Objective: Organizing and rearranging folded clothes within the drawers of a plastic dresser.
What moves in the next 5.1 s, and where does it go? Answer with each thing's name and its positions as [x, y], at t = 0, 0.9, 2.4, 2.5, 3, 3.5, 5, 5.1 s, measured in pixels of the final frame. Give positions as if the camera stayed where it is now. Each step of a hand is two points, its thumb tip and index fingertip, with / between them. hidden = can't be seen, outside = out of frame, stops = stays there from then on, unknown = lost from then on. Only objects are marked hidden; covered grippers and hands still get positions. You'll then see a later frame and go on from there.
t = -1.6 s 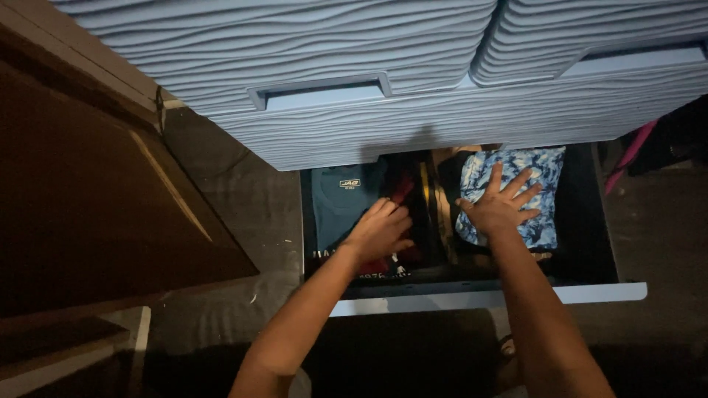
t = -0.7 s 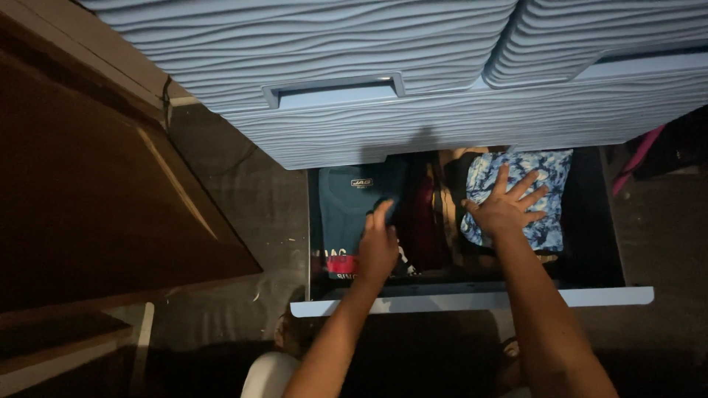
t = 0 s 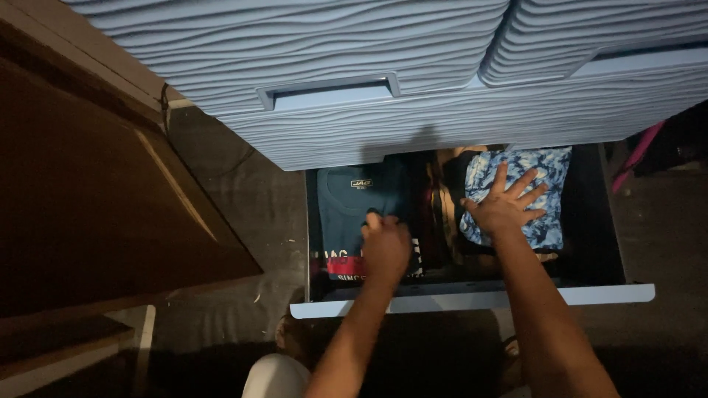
teal JAG Jeans t-shirt: [356, 218] [358, 219] [362, 220] [362, 220] [372, 224] [361, 220] [364, 220] [369, 221]
left hand: [404, 230]/[397, 227] [393, 226]/[391, 215] [413, 248]/[392, 214] [404, 244]/[394, 214] [427, 250]/[437, 239] [397, 239]/[402, 238] [413, 245]/[441, 225] [433, 231]/[439, 220]

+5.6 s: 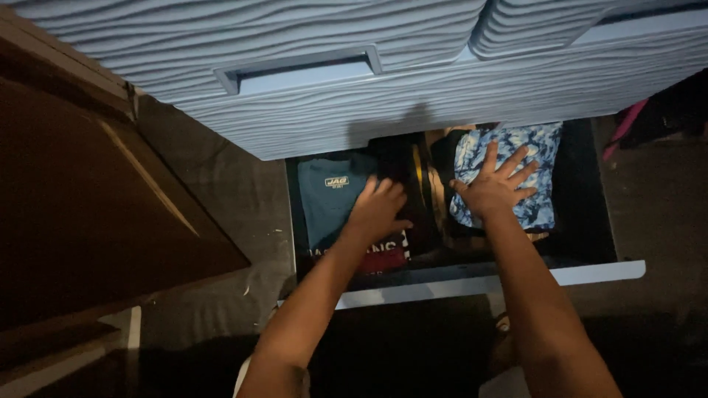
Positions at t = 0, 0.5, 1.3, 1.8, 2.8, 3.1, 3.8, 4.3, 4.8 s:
teal JAG Jeans t-shirt: [341, 212] [360, 216] [358, 212] [338, 209] [363, 200] [358, 211] [347, 207] [340, 208] [338, 208]
left hand: [411, 228]/[402, 197] [360, 202]/[342, 171] [432, 218]/[428, 217] [415, 227]/[404, 214] [400, 227]/[383, 172] [441, 241]/[437, 241] [422, 241]/[419, 218] [422, 235]/[407, 218] [416, 233]/[405, 212]

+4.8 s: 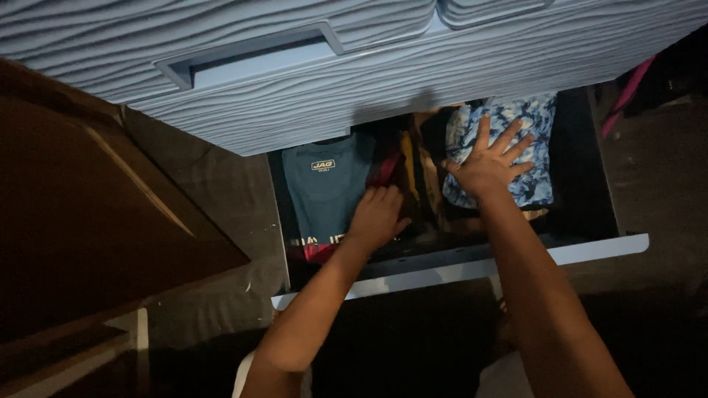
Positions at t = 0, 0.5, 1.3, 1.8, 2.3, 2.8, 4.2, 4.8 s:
teal JAG Jeans t-shirt: [327, 199] [324, 200] [325, 202] [332, 201] [315, 189] [345, 202] [326, 208] [326, 208]
blue and white tie-dye garment: [500, 153] [500, 153] [500, 153] [500, 153] [500, 153] [500, 153] [484, 170] [383, 197]
black shirt with white neck label: [435, 135] [435, 135] [435, 135] [435, 135] [435, 135] [435, 135] [409, 175] hidden
left hand: [409, 218]/[397, 198] [392, 217]/[364, 174] [355, 219]/[327, 191] [375, 230]/[380, 215] [333, 215]/[329, 209] [391, 212]/[371, 166] [438, 169]/[441, 184] [343, 226]/[324, 213]
right hand: [447, 160]/[490, 116] [450, 164]/[491, 119] [449, 161]/[491, 119] [448, 157]/[491, 116] [451, 159]/[490, 117] [449, 158]/[491, 116] [437, 182]/[463, 150] [407, 189]/[420, 160]

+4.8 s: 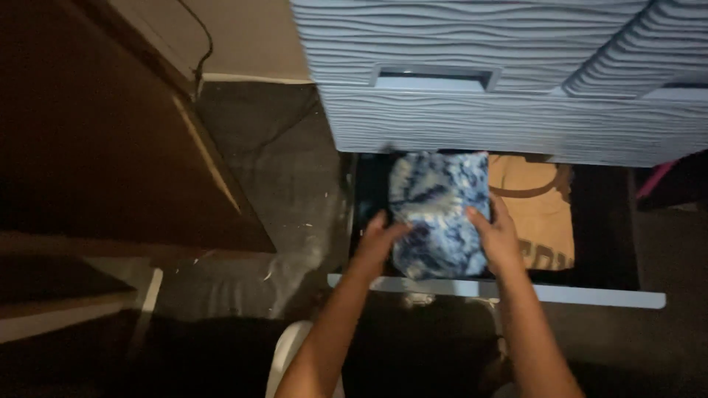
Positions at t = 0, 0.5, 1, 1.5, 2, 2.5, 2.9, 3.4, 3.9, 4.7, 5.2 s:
teal JAG Jeans t-shirt: [375, 193] [375, 193] [375, 193] [375, 193] [375, 193] [375, 193] [375, 193] [375, 193] [375, 193] [383, 238] [405, 244]
blue and white tie-dye garment: [440, 213] [465, 211] [517, 219] [528, 214] [517, 236] [412, 204] [410, 204] [406, 201] [406, 201] [392, 199] [379, 198]
black shirt with white neck label: hidden hidden [503, 179] [519, 193] [519, 193] [519, 193] [508, 208] [544, 199] [532, 208] stops
left hand: [411, 226]/[383, 215] [442, 224]/[426, 208] [484, 234]/[458, 222] [526, 243]/[514, 246] [496, 254]/[515, 269] [390, 223]/[366, 190] [422, 230]/[400, 184] [429, 224]/[399, 179] [429, 216]/[396, 177] [422, 194]/[413, 184] [401, 186]/[389, 185]
right hand: [468, 210]/[481, 191] [499, 209]/[511, 190] [535, 231]/[558, 206] [545, 224]/[568, 214] [541, 233]/[537, 225] [428, 210]/[442, 192] [472, 214]/[493, 181] [529, 212]/[557, 172] [459, 218]/[473, 205] [446, 239]/[448, 217] [433, 238]/[443, 221]

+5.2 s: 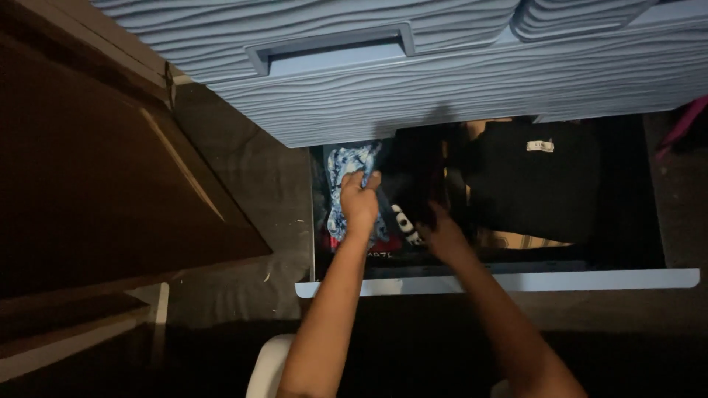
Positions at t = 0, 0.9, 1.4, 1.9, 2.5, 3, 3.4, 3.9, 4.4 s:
teal JAG Jeans t-shirt: [382, 241] [404, 243] [352, 242] [345, 247] [386, 244] stops
blue and white tie-dye garment: [354, 190] [375, 191] [368, 186] [366, 190] [377, 191] stops
left hand: [378, 173]/[367, 173] [419, 201]/[392, 167] [443, 197]/[432, 160] [429, 196]/[427, 184] [490, 197]/[478, 200] [499, 224]/[483, 215] [486, 217]/[481, 203] [499, 155]/[464, 148] [497, 155]/[456, 148]
right hand: [418, 227]/[430, 205] [426, 228]/[430, 187] [429, 224]/[425, 200] [410, 232]/[413, 220] [560, 216]/[598, 186] [549, 189]/[593, 183] [564, 210]/[591, 170] [508, 201]/[547, 152] [519, 207]/[550, 157]

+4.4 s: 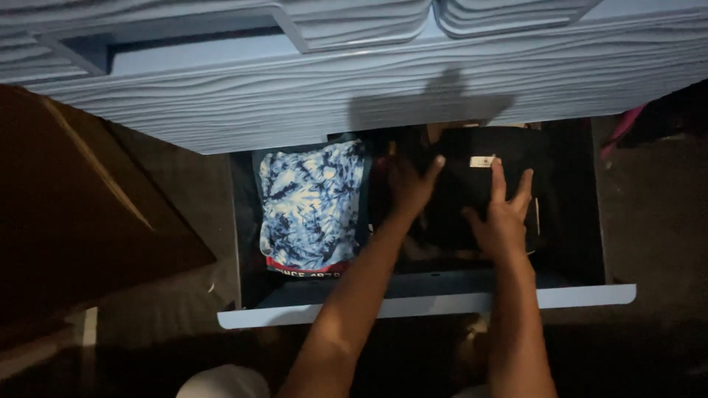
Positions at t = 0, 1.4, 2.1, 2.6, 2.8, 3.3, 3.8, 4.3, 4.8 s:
black shirt with white neck label: [481, 190] [468, 199] stops
left hand: [443, 158]/[403, 148] [350, 170]/[320, 149] [345, 208]/[312, 175] [333, 175]/[313, 145] [332, 169]/[316, 145] [315, 168]/[304, 156] [321, 191]/[303, 170] [340, 195]/[313, 169] [392, 280]/[383, 258]
right hand: [467, 213]/[497, 160] [463, 204]/[497, 158] [360, 241]/[351, 199] [363, 241]/[353, 199] [340, 198]/[343, 174] [321, 196]/[320, 161] [326, 193]/[331, 162] [337, 201]/[331, 165] [414, 267]/[410, 260]

